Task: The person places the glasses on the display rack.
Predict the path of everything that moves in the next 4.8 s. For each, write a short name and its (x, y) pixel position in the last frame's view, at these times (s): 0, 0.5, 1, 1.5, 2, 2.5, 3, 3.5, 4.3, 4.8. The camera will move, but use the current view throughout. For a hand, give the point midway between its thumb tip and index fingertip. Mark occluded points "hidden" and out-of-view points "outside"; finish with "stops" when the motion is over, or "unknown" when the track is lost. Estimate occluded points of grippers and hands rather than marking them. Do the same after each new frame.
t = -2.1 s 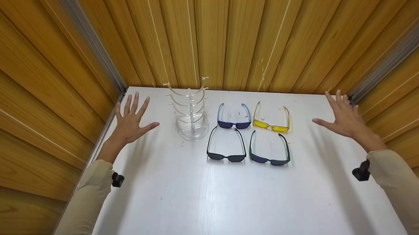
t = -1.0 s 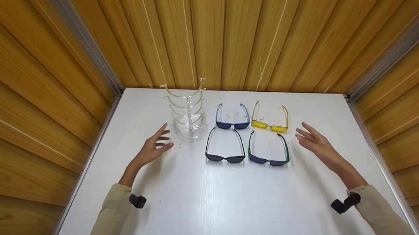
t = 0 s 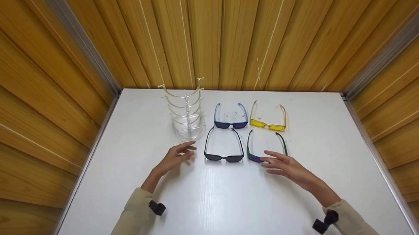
black sunglasses: (224, 157) (224, 157) (224, 157) (221, 160) (217, 163) (216, 163) (215, 162) (212, 161) (206, 154) (200, 149)
left hand: (197, 150) (207, 150) (210, 148) (208, 149) (201, 153) (200, 152) (198, 152) (195, 150) (188, 147) (182, 142)
right hand: (270, 158) (255, 159) (249, 158) (248, 158) (242, 157) (241, 155) (240, 153) (235, 151) (227, 143) (221, 137)

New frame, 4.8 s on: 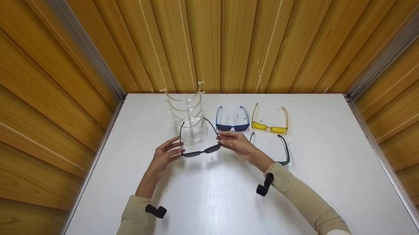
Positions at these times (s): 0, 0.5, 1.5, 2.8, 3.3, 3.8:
black sunglasses: (202, 151) (197, 145) (193, 135) (192, 129) stops
left hand: (184, 145) (180, 141) (176, 133) (176, 129) (176, 129) (170, 131)
right hand: (222, 140) (217, 133) (213, 127) (209, 123) (209, 124) (215, 123)

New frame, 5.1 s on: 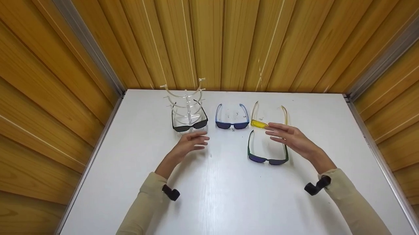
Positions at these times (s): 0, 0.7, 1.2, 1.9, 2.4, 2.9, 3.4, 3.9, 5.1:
green-framed sunglasses: (267, 160) (267, 160) (267, 160) (267, 160) (266, 162) (262, 163) (254, 164) (241, 164) (216, 156)
left hand: (209, 139) (236, 143) (247, 145) (251, 146) (251, 147) (246, 148) (237, 150) (225, 151) (196, 146)
right hand: (275, 130) (296, 142) (297, 149) (291, 153) (290, 155) (286, 154) (278, 154) (266, 153) (238, 143)

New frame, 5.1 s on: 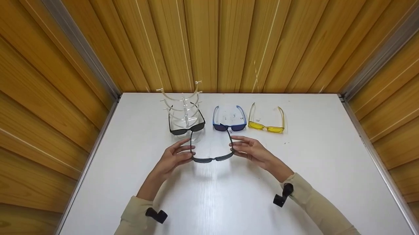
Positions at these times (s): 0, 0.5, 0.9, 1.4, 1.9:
green-framed sunglasses: (214, 159) (209, 155) (204, 151) (198, 140) (190, 130)
left hand: (194, 149) (188, 146) (183, 143) (176, 134) (170, 125)
right hand: (236, 145) (231, 141) (226, 136) (218, 126) (212, 119)

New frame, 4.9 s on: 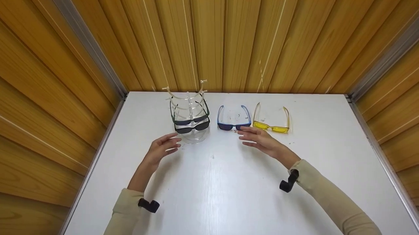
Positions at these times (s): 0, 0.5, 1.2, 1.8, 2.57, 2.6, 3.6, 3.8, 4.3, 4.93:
blue-framed sunglasses: (234, 126) (234, 126) (234, 126) (234, 126) (236, 137) (236, 138) (235, 158) stops
left hand: (181, 139) (202, 143) (219, 134) (222, 130) (219, 135) (219, 136) (218, 147) stops
right hand: (245, 134) (257, 139) (258, 134) (256, 131) (259, 133) (259, 134) (259, 149) (257, 147) (256, 148) (260, 147)

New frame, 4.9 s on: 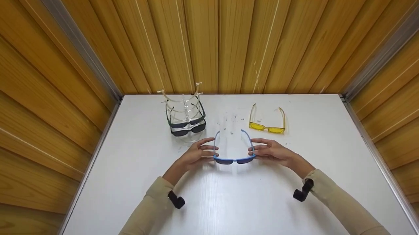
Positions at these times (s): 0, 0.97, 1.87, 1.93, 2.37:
blue-framed sunglasses: (235, 161) (230, 152) (210, 145) (209, 145) (202, 140)
left hand: (218, 148) (211, 139) (189, 136) (188, 136) (181, 133)
right hand: (257, 148) (252, 138) (230, 129) (229, 128) (223, 124)

